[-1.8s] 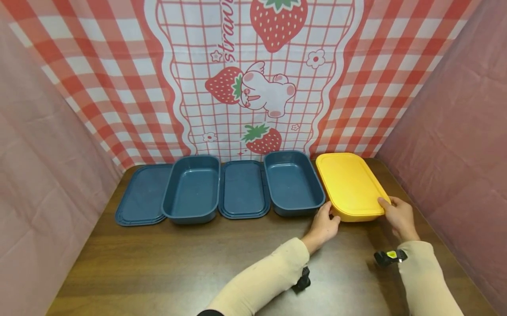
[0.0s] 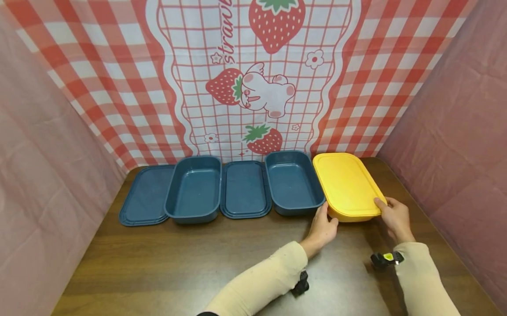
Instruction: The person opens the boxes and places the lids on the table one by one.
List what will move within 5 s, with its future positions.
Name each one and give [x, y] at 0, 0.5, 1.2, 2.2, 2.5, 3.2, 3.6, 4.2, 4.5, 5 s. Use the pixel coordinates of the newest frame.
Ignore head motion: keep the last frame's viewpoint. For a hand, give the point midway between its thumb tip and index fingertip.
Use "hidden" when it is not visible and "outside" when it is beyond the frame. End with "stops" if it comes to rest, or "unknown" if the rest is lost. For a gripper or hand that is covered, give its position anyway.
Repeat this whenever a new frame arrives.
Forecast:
right hand: [382, 198] [382, 198] [383, 195] [353, 211] [350, 211] [349, 211] [350, 210] [352, 208] [352, 207] [354, 204]

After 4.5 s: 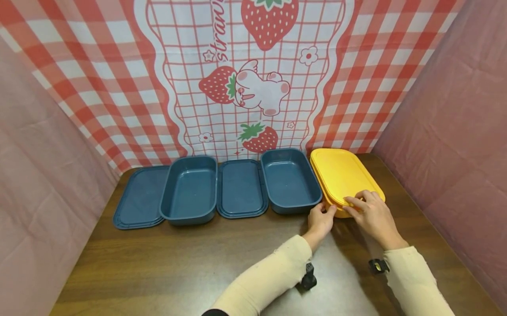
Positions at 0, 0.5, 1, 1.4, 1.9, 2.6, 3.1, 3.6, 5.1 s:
yellow plastic lid: [347, 176] [347, 174] [350, 169] [355, 160] [371, 162] [387, 162] [390, 169] [391, 173] [391, 179]
right hand: [349, 204] [351, 201] [361, 191] [376, 186] [396, 180] [421, 176] [425, 183] [421, 186] [412, 203]

